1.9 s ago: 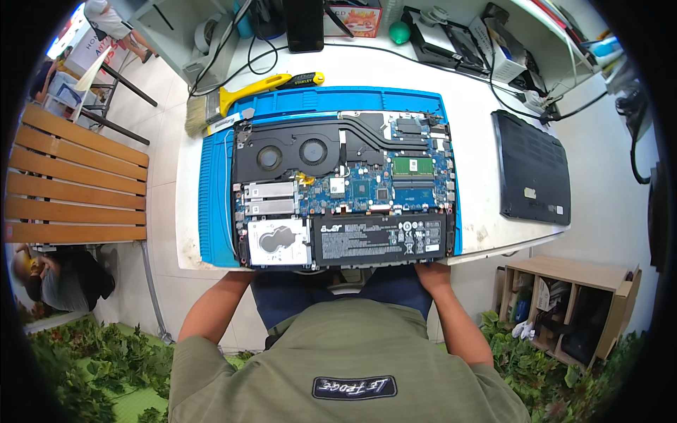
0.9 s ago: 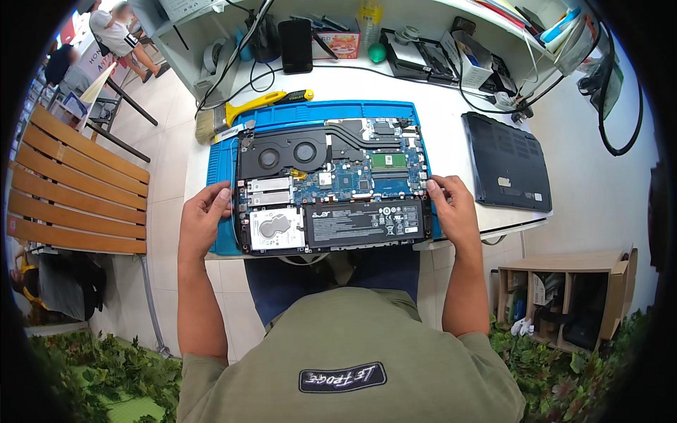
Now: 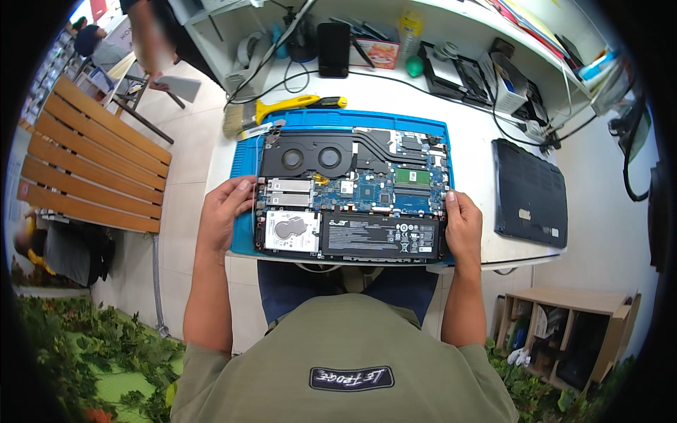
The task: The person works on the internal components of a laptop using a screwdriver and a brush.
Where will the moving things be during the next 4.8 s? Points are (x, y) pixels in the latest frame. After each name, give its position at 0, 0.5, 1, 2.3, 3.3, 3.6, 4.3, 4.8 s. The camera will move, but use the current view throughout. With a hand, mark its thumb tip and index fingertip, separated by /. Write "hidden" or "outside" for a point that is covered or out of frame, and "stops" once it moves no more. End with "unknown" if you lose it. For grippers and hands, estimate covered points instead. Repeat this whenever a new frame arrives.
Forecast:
left hand: (245, 180)/(255, 179) (251, 178)/(256, 173) (252, 171)/(261, 180) (246, 174)/(254, 177) (329, 209)/(346, 188) (331, 204)/(363, 189) (329, 202)/(373, 182) (329, 204)/(377, 181)
right hand: (450, 192)/(444, 194) (455, 191)/(450, 188) (453, 191)/(448, 190) (455, 192)/(448, 191) (361, 248)/(363, 240) stops

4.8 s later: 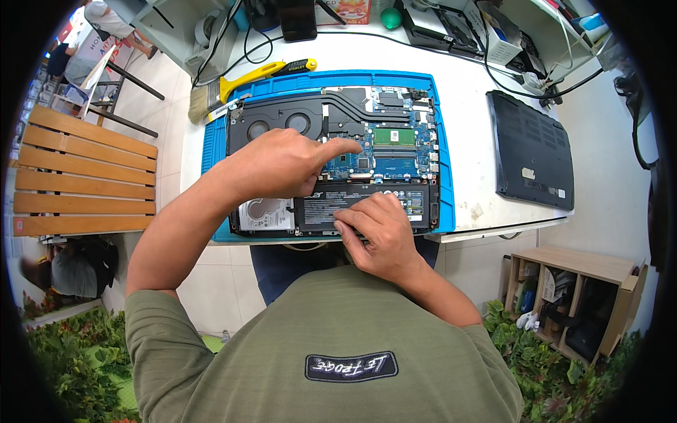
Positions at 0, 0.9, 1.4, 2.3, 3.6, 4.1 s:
left hand: (303, 178)/(353, 147) (304, 180)/(334, 159) (290, 166)/(292, 132) (234, 180)/(235, 136) (203, 193)/(188, 163) (207, 186)/(192, 164)

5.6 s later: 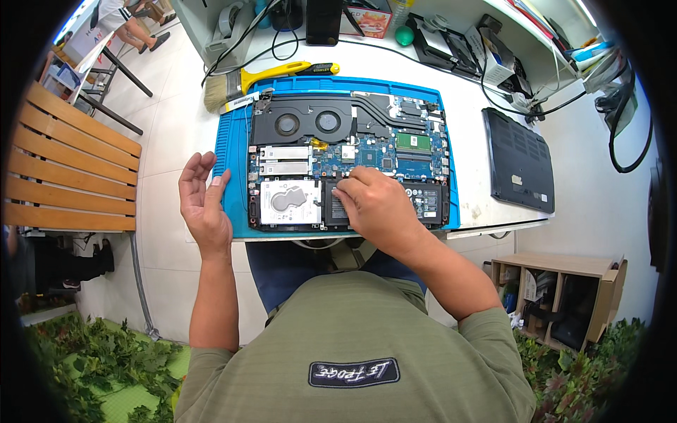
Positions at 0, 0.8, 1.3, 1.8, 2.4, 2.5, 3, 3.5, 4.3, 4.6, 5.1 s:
long black tape strip: (338, 185) (353, 145) (354, 139) (355, 217) (357, 220) (385, 220) (435, 78) (444, 76) (440, 88) stops
left hand: (215, 179)/(199, 154) (215, 179)/(202, 155) (269, 187)/(265, 165) (360, 230)/(366, 187) (331, 212)/(327, 211) (301, 178)/(296, 177) (280, 156)/(278, 147) (266, 162)/(262, 155) (275, 163)/(277, 155) (313, 183)/(314, 173) (323, 187)/(323, 176)
right hand: (340, 196)/(344, 190) (343, 189)/(349, 179) (350, 168)/(359, 168) (368, 226)/(370, 219) (371, 226)/(374, 221) (382, 219)/(386, 215) (436, 86)/(435, 82) (443, 87)/(444, 84) (469, 114)/(462, 95) (402, 178)/(402, 163) (351, 189)/(347, 181)

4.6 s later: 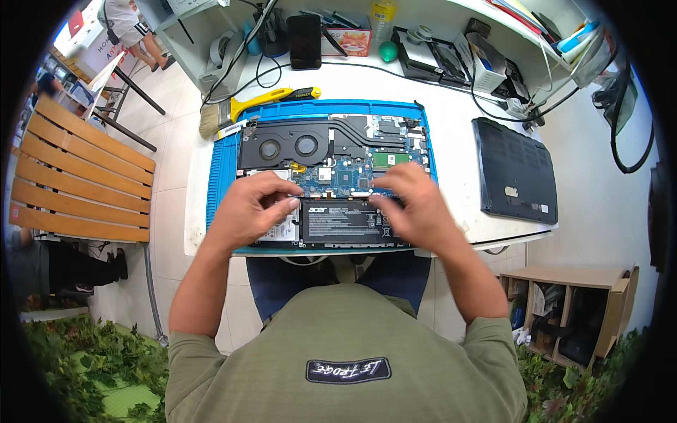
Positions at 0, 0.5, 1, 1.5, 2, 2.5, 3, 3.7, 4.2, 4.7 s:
left hand: (293, 204)/(295, 195) (306, 207)/(305, 197) (306, 206)/(307, 199) (306, 206)/(305, 199) (305, 208)/(305, 200) (306, 207)/(306, 199) (306, 213)/(316, 200) (309, 216)/(314, 204) (310, 216)/(315, 200) (292, 209)/(293, 186)
right hand: (380, 197)/(380, 182) (331, 209)/(328, 202) (329, 207)/(327, 203) (329, 207)/(328, 203) (329, 208)/(328, 204) (329, 209)/(327, 201) (332, 211)/(328, 204) (355, 225)/(352, 217) (359, 239)/(358, 232) (372, 268)/(370, 263)

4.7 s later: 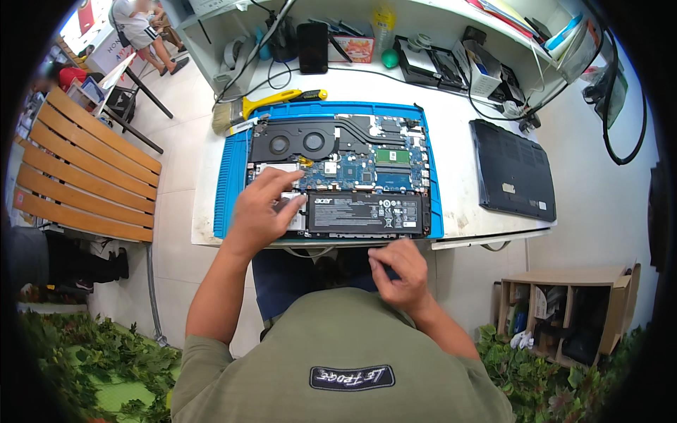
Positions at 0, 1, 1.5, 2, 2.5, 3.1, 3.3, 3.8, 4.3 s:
yellow-handled paintbrush: (253, 105) (253, 105) (254, 107) (276, 87) (284, 85) (296, 81) (315, 71) (289, 82) (289, 82)
left hand: (299, 199)/(301, 176) (232, 130)/(230, 121) (251, 116)/(255, 98) (260, 96)/(269, 84) (277, 110)/(279, 100) (286, 108)/(290, 96) (313, 98)/(313, 89) (399, 133)/(401, 128) (397, 133)/(397, 128)
right hand: (374, 259)/(372, 252) (331, 272)/(326, 267) (407, 281)/(410, 283) (284, 334)/(282, 321) (441, 184)/(440, 180) (415, 135)/(412, 130) (421, 137)/(417, 132) (423, 140)/(420, 140) (423, 141)/(421, 140)

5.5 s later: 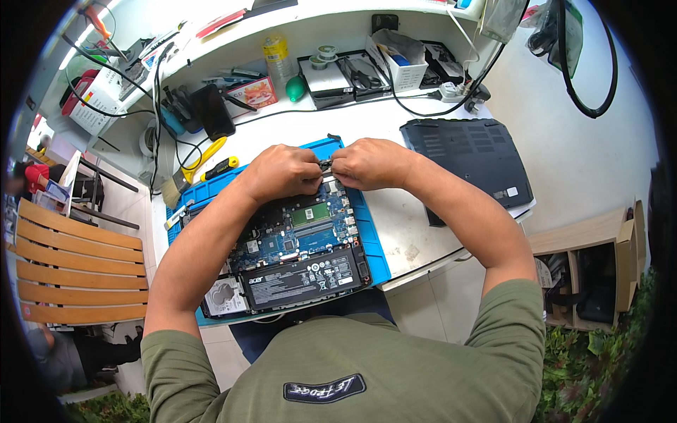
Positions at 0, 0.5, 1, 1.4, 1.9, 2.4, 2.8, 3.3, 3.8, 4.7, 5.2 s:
black laptop cable with connector: (326, 166) (325, 166) (325, 165) (322, 167) (322, 165) (322, 166) (325, 166) (327, 168) (330, 151) (337, 154) (338, 158)
left hand: (315, 180)/(310, 178) (312, 176)/(311, 173) (314, 181)/(317, 161) (314, 181)/(319, 165) (309, 169)/(318, 160) (314, 171)/(311, 165) (316, 173)/(311, 170) (322, 171)/(310, 169) (316, 139)/(317, 144) (308, 130)/(302, 137) (320, 143)/(311, 138)
right hand: (343, 178)/(348, 173) (342, 172)/(344, 169) (340, 178)/(335, 170) (330, 183)/(334, 174) (331, 181)/(335, 174) (332, 172)/(333, 166) (335, 168)/(337, 162) (337, 170)/(337, 165) (332, 147)/(334, 150) (342, 148)/(340, 148) (342, 154)/(341, 152)

